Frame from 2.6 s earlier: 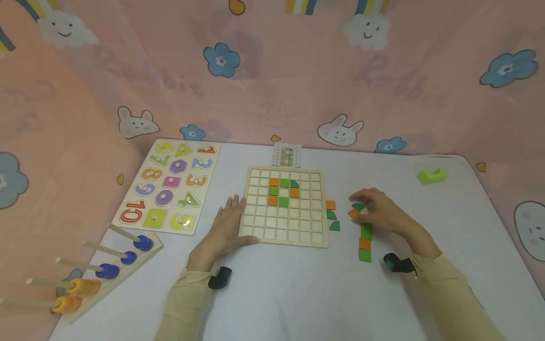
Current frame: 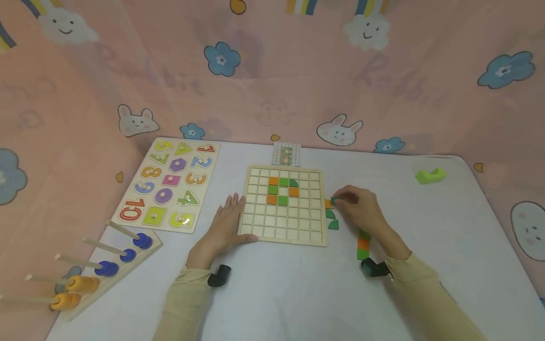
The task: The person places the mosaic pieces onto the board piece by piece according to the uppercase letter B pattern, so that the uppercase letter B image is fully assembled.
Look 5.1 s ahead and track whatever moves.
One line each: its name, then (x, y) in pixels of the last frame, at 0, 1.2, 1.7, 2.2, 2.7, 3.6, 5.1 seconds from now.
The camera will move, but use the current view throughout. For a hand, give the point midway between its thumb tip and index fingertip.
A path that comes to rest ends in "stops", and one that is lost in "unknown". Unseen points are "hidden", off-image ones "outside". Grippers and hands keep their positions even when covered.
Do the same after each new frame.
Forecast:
dark green quarter-circle tile: (334, 201) (294, 200) stops
light green square tile: (365, 224) (365, 224) (365, 224) (365, 224) (365, 224) (365, 224) (353, 211)
right hand: (342, 199) (301, 200) (300, 199) (301, 199) (319, 202) (353, 214) (355, 212)

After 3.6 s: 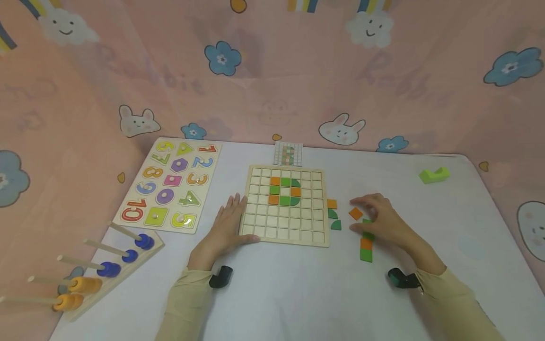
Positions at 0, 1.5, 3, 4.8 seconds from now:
light green square tile: (366, 223) (356, 211) (274, 207) (273, 210)
right hand: (356, 214) (358, 213) (282, 207) (282, 211)

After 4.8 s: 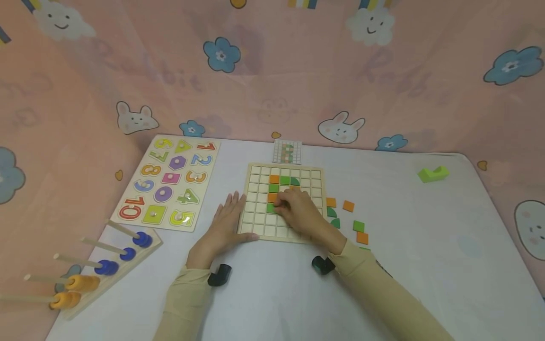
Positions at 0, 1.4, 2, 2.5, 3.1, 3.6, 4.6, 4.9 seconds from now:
orange square tile: (330, 202) (333, 205) (333, 205) (314, 205) (289, 208) (284, 208) stops
right hand: (282, 210) (337, 204) (337, 203) (318, 205) (296, 208) (289, 207) (296, 209) (312, 210)

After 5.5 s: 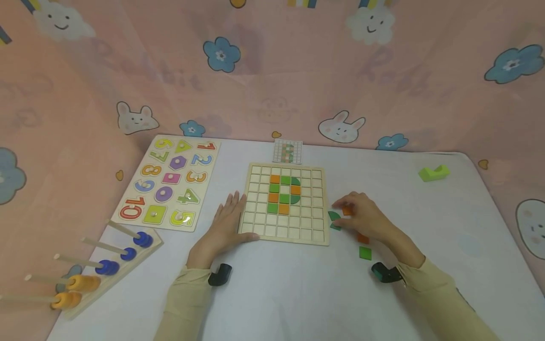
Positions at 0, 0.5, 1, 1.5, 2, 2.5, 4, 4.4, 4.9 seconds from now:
dark green quarter-circle tile: (335, 226) (333, 226) (331, 225) (328, 224) (309, 211) (297, 209) stops
right hand: (339, 216) (339, 219) (339, 219) (335, 224) (317, 211) (304, 208) (332, 214) (347, 217) (354, 218)

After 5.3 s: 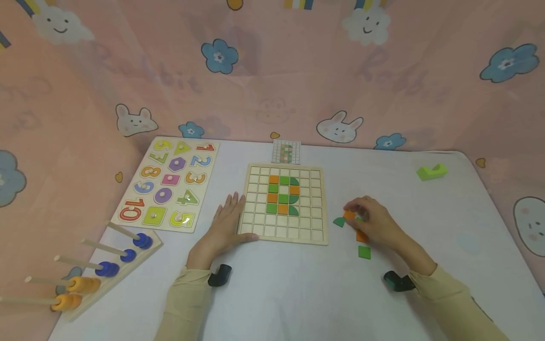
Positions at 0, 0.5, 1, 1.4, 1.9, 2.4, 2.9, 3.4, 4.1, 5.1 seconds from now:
orange square tile: (349, 215) (341, 206) (305, 208) (279, 217) (272, 218) stops
light green square tile: (359, 223) (359, 223) (359, 223) (359, 223) (359, 223) (359, 223) (359, 223) (359, 223) (359, 223) (323, 216)
right hand: (353, 215) (344, 206) (308, 210) (284, 218) (276, 219) (275, 220) (297, 218) (338, 220) (362, 231) (328, 217)

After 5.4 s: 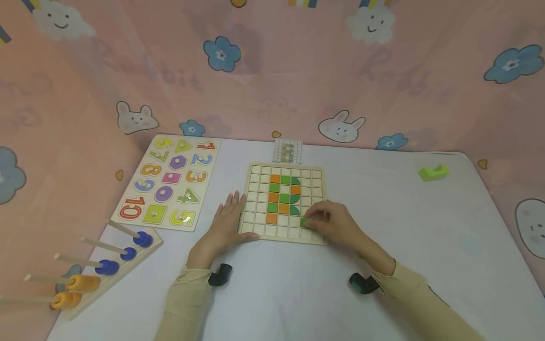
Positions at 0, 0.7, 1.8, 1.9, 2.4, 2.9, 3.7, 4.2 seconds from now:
light green square tile: (306, 222) (294, 221) stops
orange square tile: (362, 237) (362, 237) (362, 237) (362, 237) (362, 237) (362, 237) (352, 223) (348, 214)
light green square tile: (365, 252) (365, 252) (365, 252) (365, 252) (365, 252) (365, 252) (354, 233) (343, 221)
right hand: (312, 221) (302, 220) (303, 220) (307, 220) (340, 228) (367, 243) (359, 229) (351, 219)

